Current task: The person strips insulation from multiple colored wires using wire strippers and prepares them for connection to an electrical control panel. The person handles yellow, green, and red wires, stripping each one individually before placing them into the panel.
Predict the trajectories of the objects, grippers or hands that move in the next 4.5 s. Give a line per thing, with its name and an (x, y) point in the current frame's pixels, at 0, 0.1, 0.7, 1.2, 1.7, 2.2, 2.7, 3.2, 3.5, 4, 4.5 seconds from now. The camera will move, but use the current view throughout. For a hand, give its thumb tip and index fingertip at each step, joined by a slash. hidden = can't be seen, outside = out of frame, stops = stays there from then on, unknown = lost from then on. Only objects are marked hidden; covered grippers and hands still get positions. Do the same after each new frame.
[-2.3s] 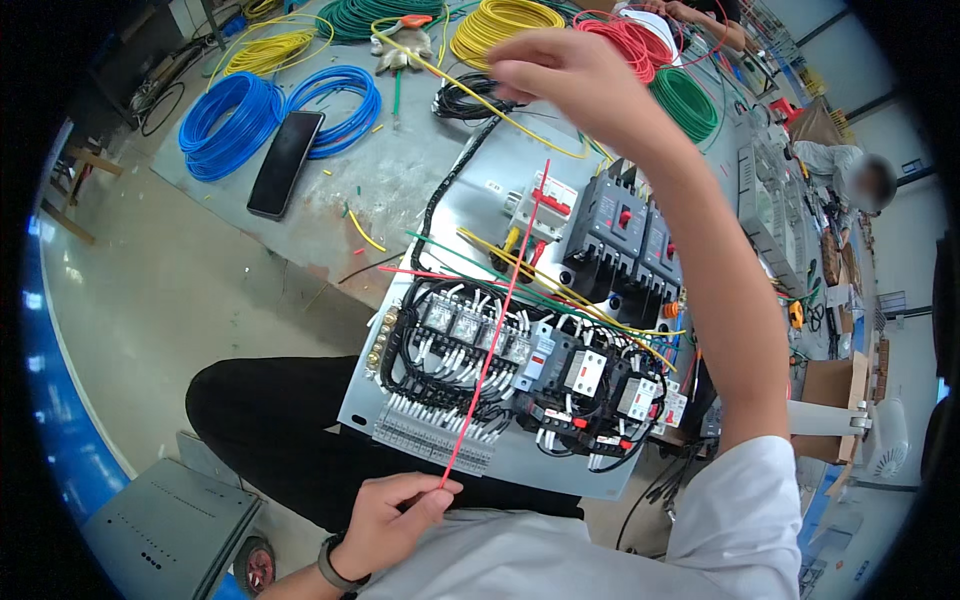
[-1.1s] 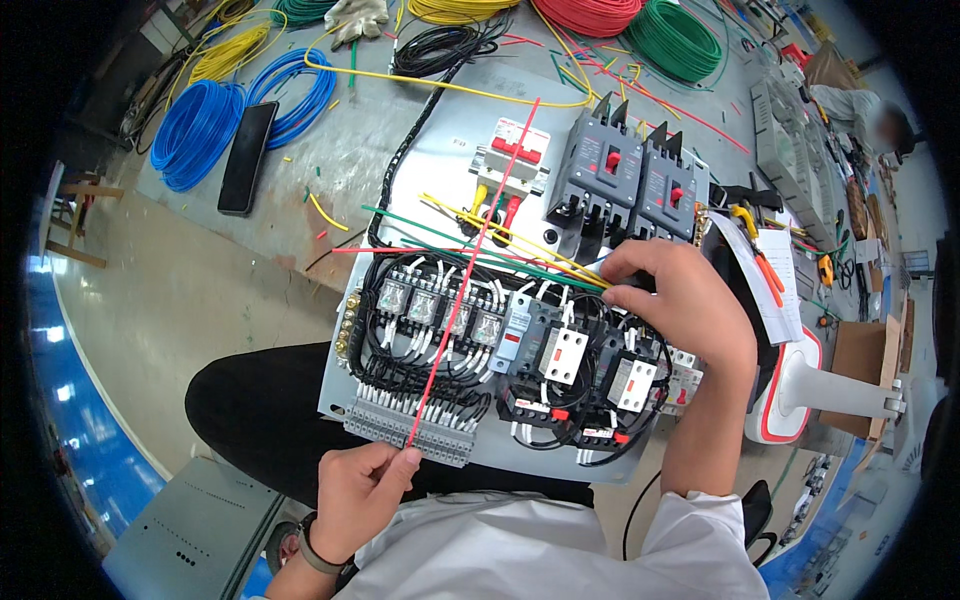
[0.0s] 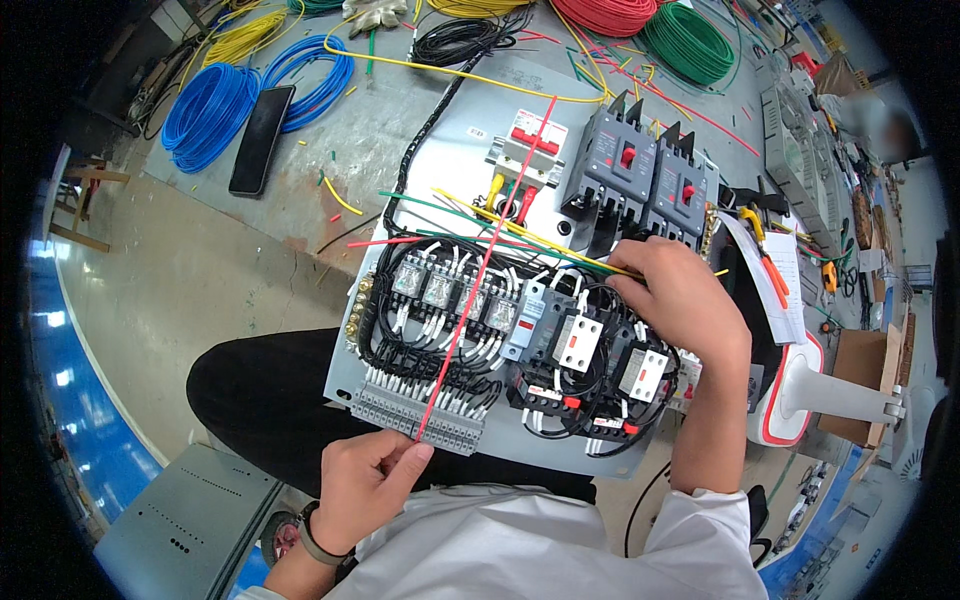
red wire: (518, 246) (518, 245) (694, 290) (697, 220) (652, 223) (644, 226) stops
green wire: (525, 240) (530, 234) (743, 293) (723, 260) (665, 248) (755, 277) (771, 273) (662, 346) (693, 327) (723, 371) (700, 411)
green wire: (547, 255) (548, 252) (715, 285) (689, 259) (661, 233) (657, 244) stops
yellow wire: (578, 256) (582, 248) (729, 287) (716, 246) (663, 241) (660, 255) stops
yellow wire: hidden hidden (743, 300) (723, 256) (669, 256) (661, 271) stops
left hand: (426, 450)/(414, 458) (427, 450)/(414, 458) (418, 451)/(406, 460) (404, 454)/(390, 460) (422, 470)/(397, 482) (486, 503)/(464, 499) (584, 514)/(556, 493) (533, 498)/(500, 507) (532, 511)/(491, 514) (542, 553)/(496, 558) (507, 594)/(455, 592)
right hand: (623, 283)/(622, 271) (628, 277)/(633, 271) (781, 346)/(775, 346) (722, 286)/(704, 279) (673, 280)/(665, 288) (758, 274)/(729, 276) (803, 223)/(755, 241) (551, 488)/(572, 437) (549, 503)/(574, 459) (620, 489)/(649, 446) (735, 374)/(737, 345)

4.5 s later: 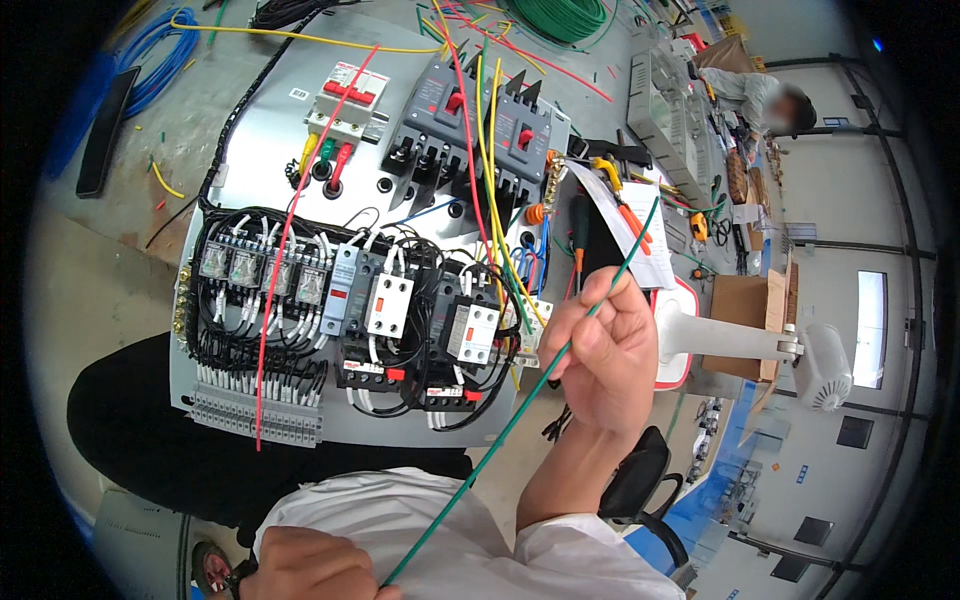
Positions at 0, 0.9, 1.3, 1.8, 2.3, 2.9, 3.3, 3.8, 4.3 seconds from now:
green wire: (549, 371) (518, 423) (515, 418) (577, 340) (583, 331) (580, 327) (579, 360) (538, 406) (340, 306)
left hand: (399, 593)/(345, 599) (364, 597)/(311, 599) (357, 591)/(301, 594) (413, 519)/(366, 517) (413, 502)/(381, 505) (418, 514)/(371, 522) (428, 558)/(370, 569) (406, 578)/(356, 586) (300, 513)/(271, 526)
right hand: (589, 325)/(590, 293) (661, 249)/(631, 250) (666, 251)/(635, 252) (543, 394)/(521, 368) (478, 455)/(485, 414) (456, 482)/(466, 442) (566, 390)/(558, 357) (648, 263)/(637, 230) (608, 207)/(581, 182)

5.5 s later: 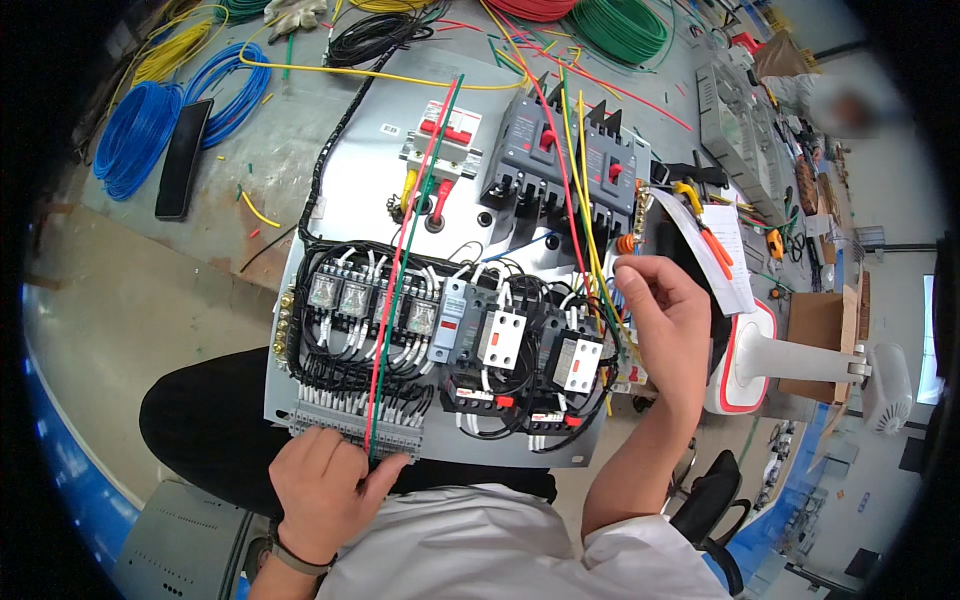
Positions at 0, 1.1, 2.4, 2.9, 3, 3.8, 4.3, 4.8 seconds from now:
green wire: (405, 259) (401, 280) stops
yellow wire: (590, 240) (707, 326) (651, 373) (632, 411) (627, 422) (521, 497) (510, 489) (513, 492)
left hand: (397, 463)/(354, 479) (549, 536)/(524, 523) (504, 596)/(448, 598) outside outside (477, 533)/(473, 514) (480, 518)/(474, 501) (470, 528)/(470, 510)
right hand: (628, 272)/(621, 270) (724, 342)/(688, 331) (653, 381)/(653, 348) (707, 294)/(698, 268) (713, 276)/(705, 256) (725, 349)/(675, 354) (501, 498)/(533, 464) (656, 407)/(652, 382)

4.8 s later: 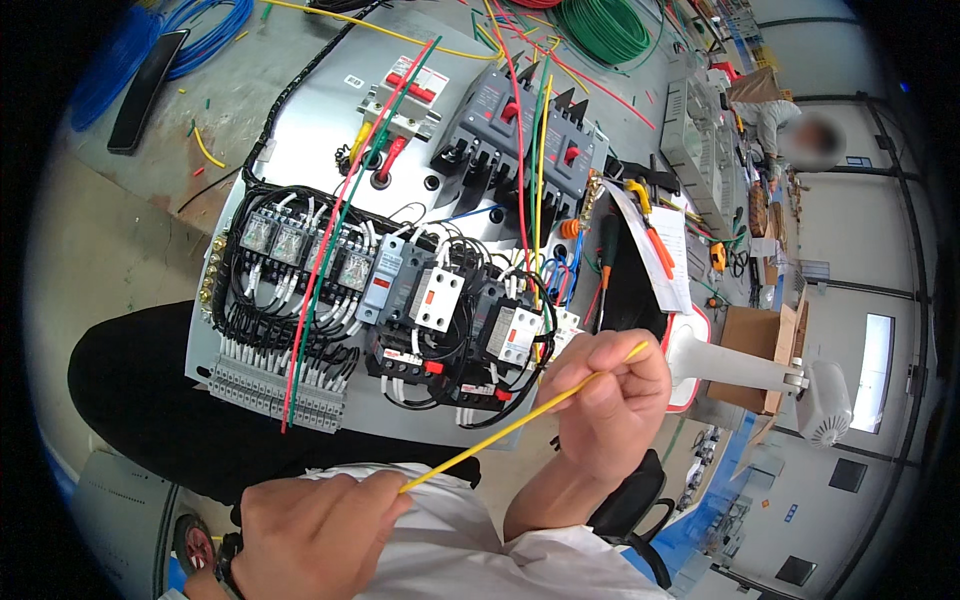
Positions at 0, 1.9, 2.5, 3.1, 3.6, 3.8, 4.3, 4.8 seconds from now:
yellow wire: (441, 468) (564, 346) (563, 310) (559, 296) (544, 289) (554, 290) (580, 352) (562, 377)
left hand: (397, 506)/(397, 485) (379, 499)/(361, 488) (376, 456)/(380, 509) (376, 463)/(384, 509) (426, 497)/(393, 508) (426, 508)/(388, 516) (438, 560)/(395, 570) (422, 581)/(378, 589)
right hand: (598, 384)/(594, 359) (542, 386)/(526, 344) (451, 454)/(451, 403) (453, 450)/(455, 406) (432, 475)/(451, 401) (453, 462)/(461, 408) (582, 370)/(579, 321) (641, 275)/(632, 244)

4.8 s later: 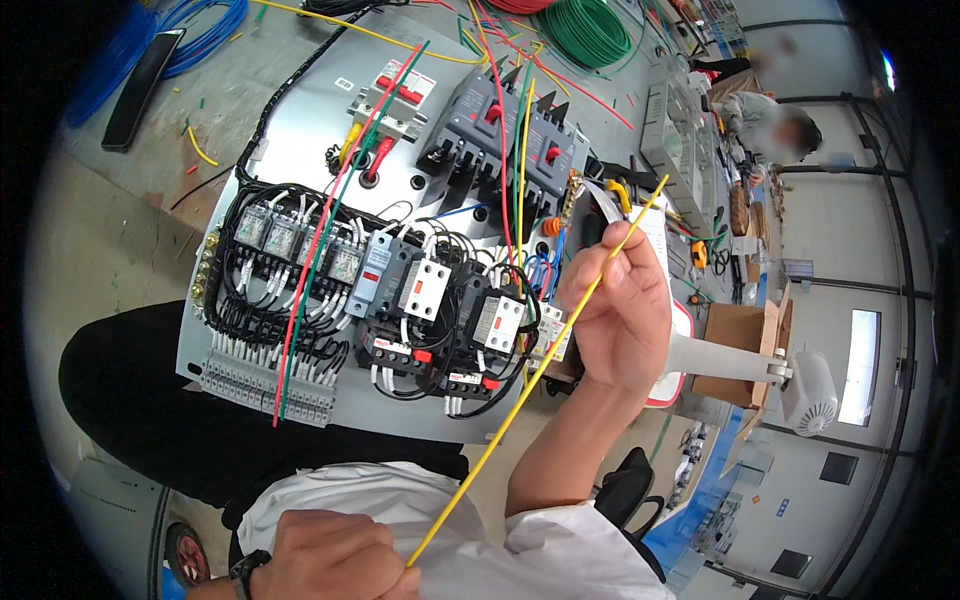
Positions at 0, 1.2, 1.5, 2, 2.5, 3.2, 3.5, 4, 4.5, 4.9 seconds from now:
yellow wire: (546, 360) (556, 328) (549, 334) (549, 342) (520, 325) (511, 305) (531, 315) (514, 348) (390, 240) (362, 229)
left hand: (416, 572)/(372, 582) (420, 545)/(367, 554) (410, 542)/(356, 554) (413, 548)/(360, 558) (421, 545)/(367, 546) (422, 522)/(375, 529) (420, 534)/(372, 547) (414, 562)/(363, 570) (350, 478)/(314, 485) (313, 457)/(277, 372)
right hand: (620, 264)/(611, 235) (528, 376)/(520, 315) (510, 386)/(515, 340) (546, 362)/(530, 320) (463, 425)/(462, 358) (459, 409)/(449, 343) (494, 378)/(499, 311) (592, 202)/(566, 169) (401, 170)/(403, 136) (378, 149)/(386, 155)

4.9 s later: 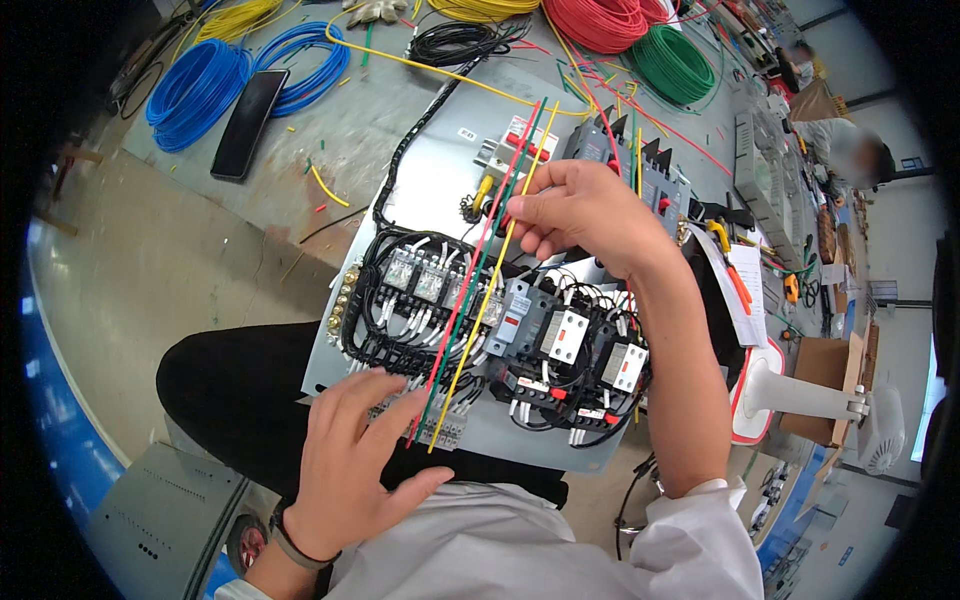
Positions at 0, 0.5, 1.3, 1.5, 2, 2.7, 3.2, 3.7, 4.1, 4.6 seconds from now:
yellow wire: (497, 273) (472, 273) stops
yellow wire: (639, 172) (639, 172) (647, 277) (707, 287) (681, 334) (644, 366) (664, 442) (628, 470) (616, 496) (632, 498)
left hand: (443, 475)/(423, 400) (430, 466)/(435, 391) (447, 478)/(430, 462) (474, 494)/(459, 479) (567, 526)/(539, 523) (515, 536)/(480, 548) (504, 567)/(469, 584) (499, 549)/(513, 525) (498, 559)/(516, 538) (480, 565)/(471, 560)
right hand: (515, 204)/(520, 208) (564, 195)/(557, 195) (657, 300)/(650, 308) (710, 296)/(694, 300) (679, 389)/(655, 370) (528, 533)/(538, 506) (594, 509)/(601, 481) (602, 503)/(591, 478) (598, 526)/(573, 507) (649, 505)/(629, 486)

